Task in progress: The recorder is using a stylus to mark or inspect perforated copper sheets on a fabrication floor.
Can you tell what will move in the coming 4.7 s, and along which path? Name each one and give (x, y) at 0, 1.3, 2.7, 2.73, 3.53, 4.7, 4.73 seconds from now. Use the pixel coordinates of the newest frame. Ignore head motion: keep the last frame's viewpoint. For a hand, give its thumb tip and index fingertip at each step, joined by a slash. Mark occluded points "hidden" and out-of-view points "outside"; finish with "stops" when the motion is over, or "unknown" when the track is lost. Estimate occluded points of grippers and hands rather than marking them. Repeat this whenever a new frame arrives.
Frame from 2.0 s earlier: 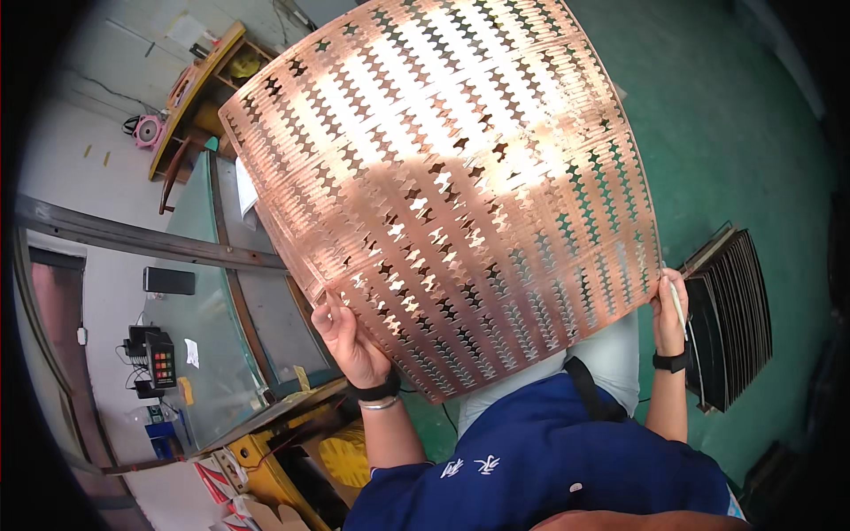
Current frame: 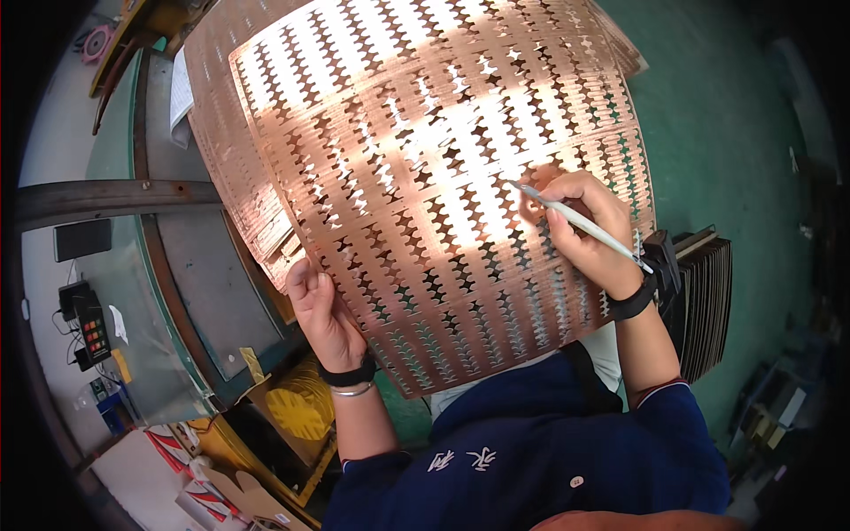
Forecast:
perforated copper sheet: (452, 166) (453, 160) (502, 72) (504, 68) (530, 56) (593, 82) (599, 87)
white stylus: (578, 222) (698, 261) (682, 305) (683, 306) (684, 306) (685, 298) (681, 306)
left hand: (323, 280)/(303, 261) (320, 281)/(298, 256) (327, 299)/(286, 289) (327, 301)/(285, 292) (328, 321)/(289, 321) (395, 219)/(351, 192) (405, 210)/(361, 182)
right hand: (552, 211)/(553, 196) (692, 236)/(686, 217) (676, 281)/(673, 269) (677, 282)/(675, 271) (676, 283)/(677, 273) (709, 305)/(684, 258) (702, 311)/(674, 259)

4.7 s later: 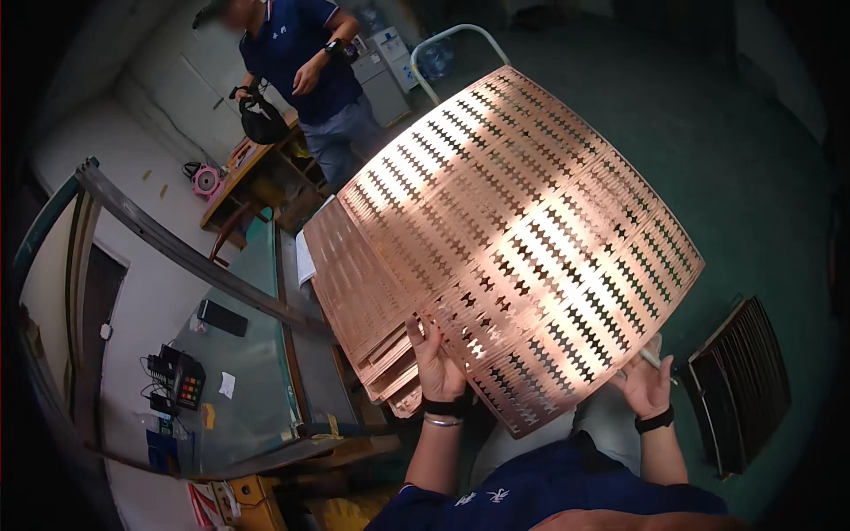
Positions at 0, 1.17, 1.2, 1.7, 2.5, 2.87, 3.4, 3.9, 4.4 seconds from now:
perforated copper sheet: (523, 246) (643, 196) (635, 195) (555, 202) stops
perforated copper sheet: (356, 276) (356, 276) (356, 276) (356, 276) (356, 276) (372, 259) (382, 240) (375, 267) (423, 288)
white stylus: (653, 361) (709, 254) (703, 249) (631, 243) (625, 249) (643, 261) (656, 285) (645, 273) hidden
left hand: (433, 332)/(411, 317) (455, 505)/(460, 504) (455, 505)/(459, 504) (462, 515)/(466, 513) (385, 400)/(390, 390) (357, 347)/(350, 351) (335, 339)/(338, 350) (406, 356)/(415, 361) (437, 412)/(446, 420)
right hand: (673, 355)/(637, 331) (695, 239)/(694, 230) (689, 235)/(688, 227) (632, 227)/(632, 227) (625, 249)/(617, 240) (633, 263)/(626, 251) (646, 283)/(639, 274) (631, 271)/(625, 261) (594, 226)/(587, 215)

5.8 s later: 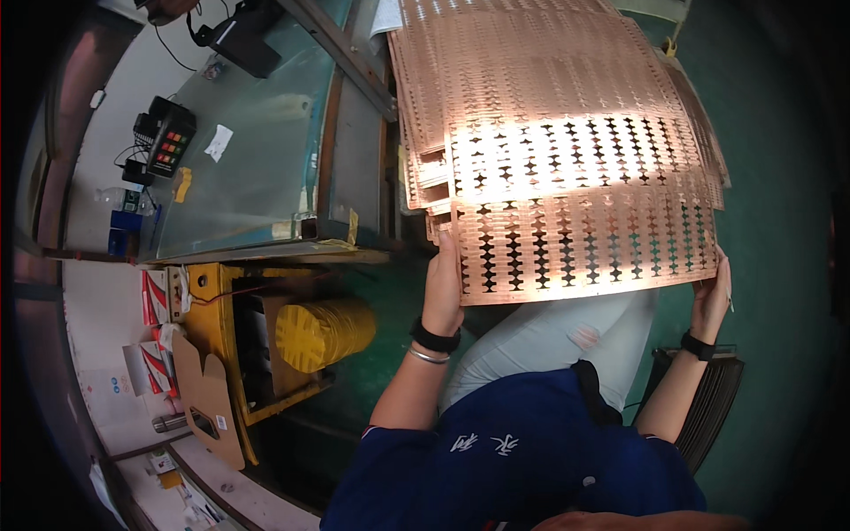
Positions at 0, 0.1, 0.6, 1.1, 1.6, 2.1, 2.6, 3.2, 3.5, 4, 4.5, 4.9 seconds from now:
perforated copper sheet: (571, 153) (573, 153) (573, 157) (577, 159) (593, 152) (595, 150) (587, 157) (587, 154) (580, 150) (600, 137) (662, 128) (673, 127)
white stylus: (728, 292) (729, 296) (734, 306) (734, 317) (732, 325) (732, 328) (721, 328) (726, 289) (713, 231) (730, 257) (767, 315) (762, 328)
left hand: (442, 235)/(478, 230) (445, 234)/(479, 229) (446, 235)/(475, 246) (449, 237)/(466, 250) (446, 238)/(459, 250) (446, 237)/(456, 246) (445, 237)/(455, 249) (444, 235)/(458, 245) (446, 233)/(458, 244) (441, 241)/(461, 231) (433, 134)/(481, 105) (492, 151)/(502, 117)
right hand: (727, 259)/(713, 244) (727, 260)/(714, 247) (733, 264)/(721, 249) (737, 272)/(724, 260) (738, 280)/(725, 269) (736, 284)/(725, 274) (721, 291)/(710, 280) (721, 262)/(710, 252) (710, 219)/(702, 206) (723, 220)/(714, 210) (768, 282)/(760, 272) (763, 295)/(755, 286)

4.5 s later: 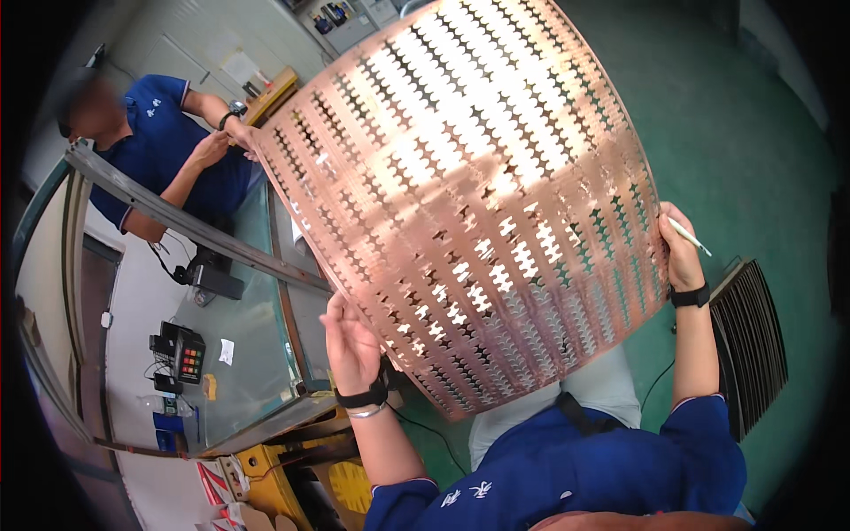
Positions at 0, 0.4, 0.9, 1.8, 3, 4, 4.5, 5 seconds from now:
perforated copper sheet: (471, 206) (481, 197) (481, 207) (490, 204) (492, 246) (481, 214) (480, 184) (451, 147)
white stylus: (687, 235) (692, 248) (688, 260) (690, 274) (700, 267) (705, 197) (735, 147) (678, 102)
left hand: (323, 317)/(345, 284) (359, 309)/(359, 284) (367, 319)/(367, 296) (365, 323)/(362, 300) (359, 314)/(362, 290) (343, 307)/(354, 280) (318, 312)/(317, 285) (281, 321)/(273, 318)
right hand: (662, 213)/(650, 213) (667, 226)/(657, 227) (667, 239)/(655, 237) (669, 253)/(657, 250) (676, 244)/(662, 236) (684, 178)/(661, 161) (703, 122)/(683, 105) (638, 62)/(628, 49)

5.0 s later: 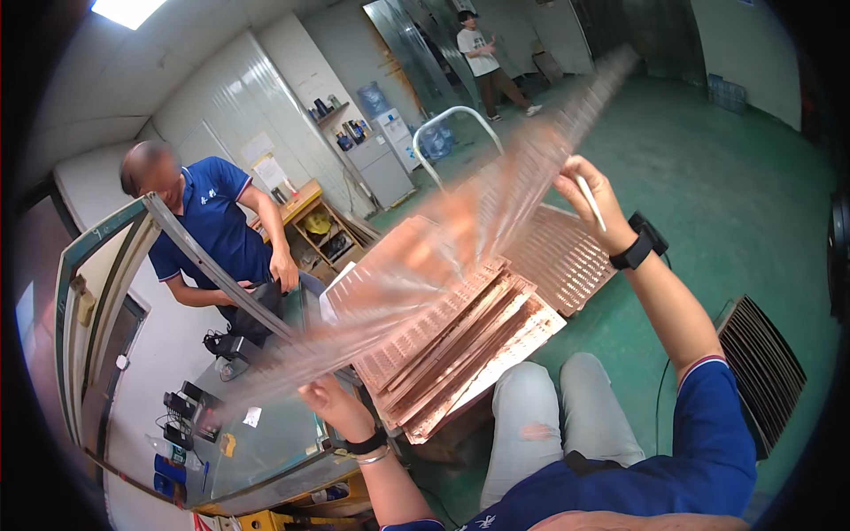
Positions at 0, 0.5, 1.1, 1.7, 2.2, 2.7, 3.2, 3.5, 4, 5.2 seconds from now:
perforated copper sheet: (445, 259) (499, 360) (498, 368) (500, 371) (508, 371) stops
white stylus: (591, 202) hidden hidden hidden hidden (683, 339) (666, 354) stops
left hand: (326, 373)/(318, 371) (402, 400)/(396, 395) (422, 413)/(431, 406) (422, 444)/(431, 428) (432, 445)/(426, 429) (426, 448)/(424, 431) (422, 451)/(422, 435) (421, 451)/(422, 435) (421, 451)/(422, 435) (431, 447)/(430, 433)
right hand: (559, 184)/(553, 177) (580, 284)/(565, 283) (603, 322)/(590, 321) (606, 323)/(593, 321) (630, 327)/(617, 323) (683, 330)/(665, 329) (649, 353)/(652, 355) (647, 356)/(652, 358) (647, 359)/(650, 359) (646, 345)/(639, 348)

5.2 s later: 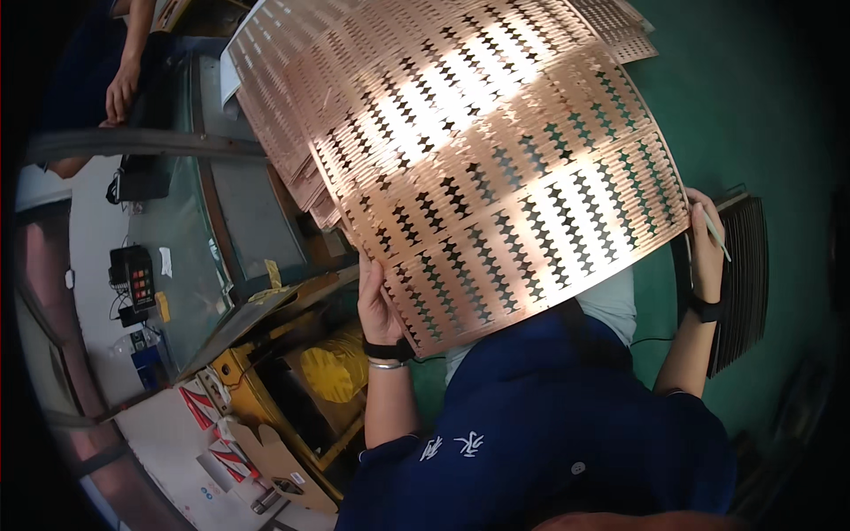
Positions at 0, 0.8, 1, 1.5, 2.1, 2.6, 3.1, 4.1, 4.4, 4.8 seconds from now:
perforated copper sheet: (491, 159) (460, 141) (453, 126) (449, 90) (445, 53) (438, 43) (439, 42) (567, 31) (646, 38) (639, 27)
white stylus: (716, 235) (708, 236) (708, 236) (709, 237) (710, 238) (703, 235) (699, 233) (701, 215) (739, 212) (703, 104)
left hand: (374, 265)/(372, 235) (374, 270)/(352, 232) (366, 272)/(344, 232) (362, 277)/(338, 229) (358, 281)/(327, 231) (363, 279)/(331, 226) (370, 272)/(340, 220) (530, 143)/(501, 97) (522, 143)/(516, 104) (416, 177)/(427, 159)
right hand: (700, 202)/(683, 191) (692, 204)/(676, 193) (694, 205)/(679, 194) (696, 207)/(683, 197) (698, 209)/(686, 200) (690, 205)/(679, 198) (687, 201)/(677, 195) (693, 181)/(685, 154) (736, 174)/(731, 153) (691, 84)/(689, 74)

